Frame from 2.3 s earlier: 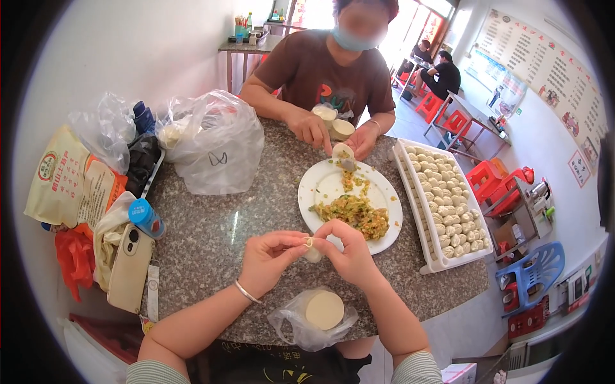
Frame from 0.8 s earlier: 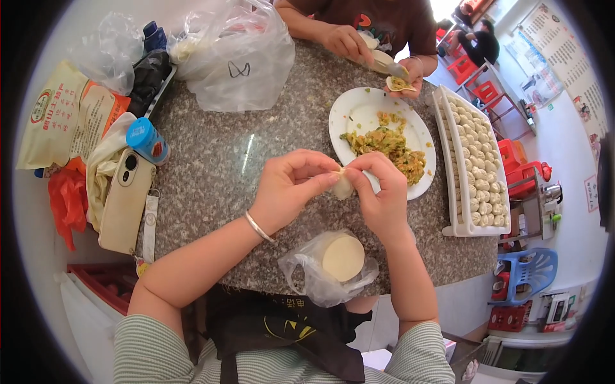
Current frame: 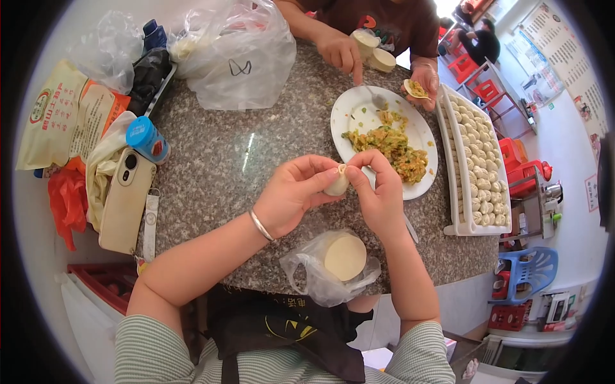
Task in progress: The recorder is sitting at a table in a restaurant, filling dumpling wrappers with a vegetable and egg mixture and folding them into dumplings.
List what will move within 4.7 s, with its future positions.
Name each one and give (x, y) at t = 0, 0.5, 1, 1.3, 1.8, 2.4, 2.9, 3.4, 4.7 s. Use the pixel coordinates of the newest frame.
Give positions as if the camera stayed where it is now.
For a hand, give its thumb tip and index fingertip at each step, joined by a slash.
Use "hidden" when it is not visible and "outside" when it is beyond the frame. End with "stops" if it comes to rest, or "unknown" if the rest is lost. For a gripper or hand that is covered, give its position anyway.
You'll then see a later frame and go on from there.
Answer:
pleated dumpling: (337, 182) (338, 182) (348, 177) (366, 190) (497, 174) hidden hidden hidden hidden
left hand: (331, 170)/(336, 168) (337, 174)/(341, 166) (333, 162)/(350, 160) (335, 187)/(346, 181) (335, 250)/(345, 236) (349, 243)/(351, 235) (344, 242)/(346, 236) (340, 248)/(345, 239) (187, 320)/(175, 301)
right hand: (349, 168)/(351, 171) (348, 169)/(352, 171) (365, 167)/(368, 160) (365, 207)/(372, 176) (503, 164)/(503, 165) (478, 174)/(476, 170) (365, 224)/(366, 220) (362, 240)/(366, 234) (376, 219)/(374, 215)

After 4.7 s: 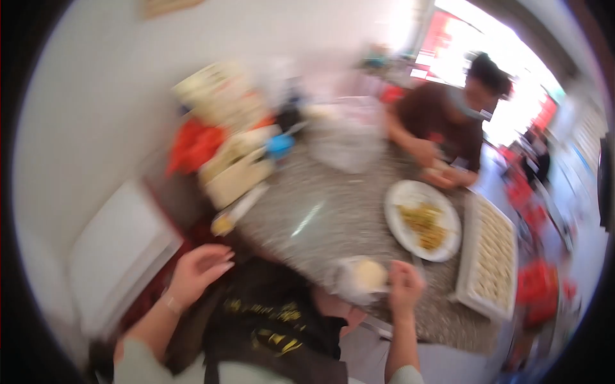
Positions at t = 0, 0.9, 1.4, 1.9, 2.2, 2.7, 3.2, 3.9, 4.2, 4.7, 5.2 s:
empty white plastic tray: (120, 254) (120, 254) (125, 218) (283, 178) (386, 209) (443, 244) (540, 312) (512, 253) (503, 248) (500, 246) (494, 248)
left hand: (226, 269)/(228, 252) (118, 276)/(133, 265) (106, 256)/(112, 245) (252, 279)/(261, 250) (325, 309)/(348, 288) (359, 323)/(376, 308) (320, 209)/(325, 206) (321, 242)/(326, 236) (323, 246)/(328, 240) (320, 245)/(326, 239) (327, 242)/(333, 234)
right hand: (396, 266)/(395, 264) (383, 271)/(384, 265) (383, 267)/(383, 260) (390, 287)/(396, 249) (439, 307)/(442, 291) (441, 347)/(438, 326) (496, 374)/(509, 361) (506, 312)/(509, 297) (505, 305)/(508, 293) (507, 300)/(508, 288) (510, 307)/(520, 294)

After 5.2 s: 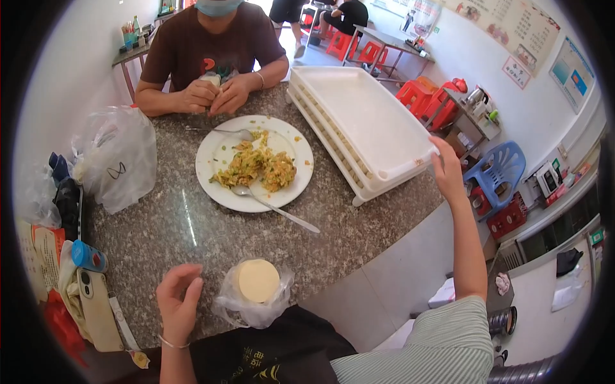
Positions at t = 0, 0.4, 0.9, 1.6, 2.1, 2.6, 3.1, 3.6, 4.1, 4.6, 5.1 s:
round wrapper made into a dumpling: hidden hidden hidden hidden (261, 283) (261, 283) (263, 281) (226, 236) (225, 243) (226, 239) (230, 216)
metal spoon: (274, 208) (274, 208) (274, 208) (274, 208) (274, 208) (274, 208) (274, 208) (276, 203) (269, 188) (270, 194) (270, 205)
left hand: (199, 282)/(195, 269) (266, 289)/(264, 264) (268, 294)/(268, 263) (265, 282)/(260, 259) (265, 285)/(263, 265) (261, 283)/(260, 266) (260, 269)/(258, 263) (209, 228)/(212, 224) (216, 237)/(229, 231) (210, 229)/(229, 227) (209, 206)/(233, 202)
right hand: (431, 157)/(431, 139) (372, 121)/(383, 110) (329, 103)/(330, 95) (374, 160)/(367, 157) (368, 115)/(369, 92) (336, 111)/(329, 105) (375, 182)/(365, 173) (302, 235)/(304, 207) (294, 213)/(284, 200) (292, 213)/(285, 202) (293, 225)/(286, 213)

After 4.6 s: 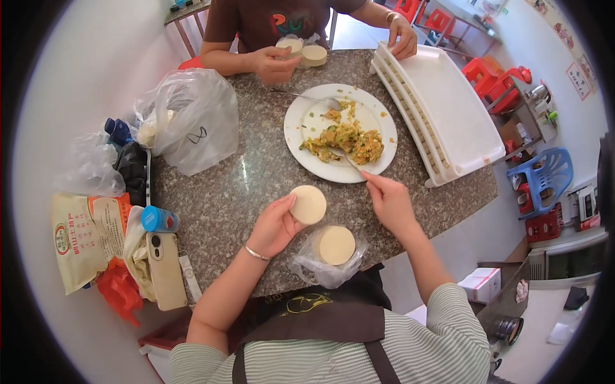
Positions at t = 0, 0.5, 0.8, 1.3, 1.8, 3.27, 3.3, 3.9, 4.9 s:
round wrapper made into a dumpling: (307, 204) (315, 184) (314, 180) (313, 178) (316, 182) (320, 164) (320, 163) (314, 162) (316, 154)
metal spoon: (355, 167) (353, 177) (338, 195) (334, 180) (343, 191) (338, 196) (338, 195) (341, 183) (356, 177)
left hand: (292, 194)/(310, 192) (295, 173)/(316, 169) (294, 174)/(313, 169) (290, 173)/(312, 168) (297, 176)/(316, 173) (290, 153)/(318, 150) (289, 153)/(317, 150) (289, 155)/(311, 150) (284, 149)/(314, 144)
right hand: (370, 185)/(364, 174) (369, 196)/(363, 183) (359, 216)/(353, 201) (357, 203)/(351, 187) (362, 214)/(356, 200) (363, 213)/(355, 197) (361, 214)/(352, 199) (361, 205)/(356, 189) (380, 208)/(375, 192)

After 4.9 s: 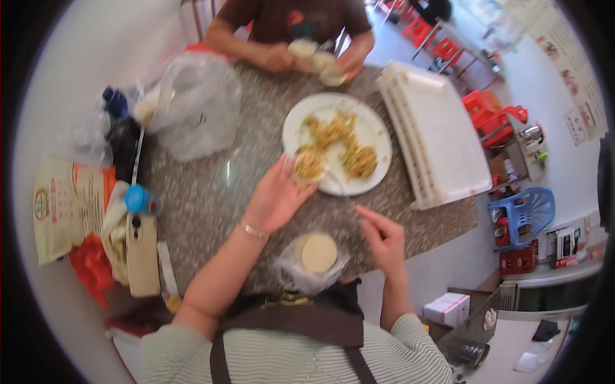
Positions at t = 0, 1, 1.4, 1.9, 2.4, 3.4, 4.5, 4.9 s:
round wrapper made into a dumpling: (309, 164) (258, 159) (281, 201) (290, 196) (310, 164) (304, 166) (303, 172) (309, 174)
metal spoon: (344, 192) (317, 207) (321, 213) (314, 212) (345, 185) (368, 204) stops
left hand: (280, 155)/(309, 154) (242, 151)/(255, 144) (273, 195)/(281, 188) (279, 191)/(288, 181) (308, 169)/(306, 152) (298, 173)/(299, 161) (301, 173)/(299, 163) (303, 177)/(302, 166)
right hand: (363, 225)/(360, 208) (334, 228)/(329, 214) (339, 232)/(333, 219) (333, 238)/(329, 223) (340, 180)/(340, 168) (316, 164)/(313, 161) (312, 171)/(313, 168) (314, 169)/(314, 168)

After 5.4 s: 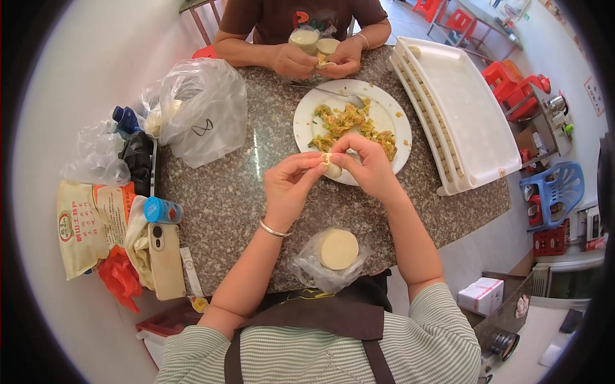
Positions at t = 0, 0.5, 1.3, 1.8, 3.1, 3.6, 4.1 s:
round wrapper made into a dumpling: (331, 166) (331, 166) (327, 168) (332, 173) (326, 166) (324, 160) (451, 130)
left hand: (323, 167)/(321, 158) (322, 167)/(320, 156) (318, 170)/(320, 164) (322, 172)/(324, 164) (322, 166)/(328, 152) (327, 167)/(327, 147) (336, 181)/(323, 142)
right hand: (332, 158)/(333, 159) (335, 157)/(335, 156) (325, 161)/(328, 157) (333, 162)/(336, 159) (334, 155)/(338, 155) (341, 152)/(340, 145) (440, 139)/(445, 120)

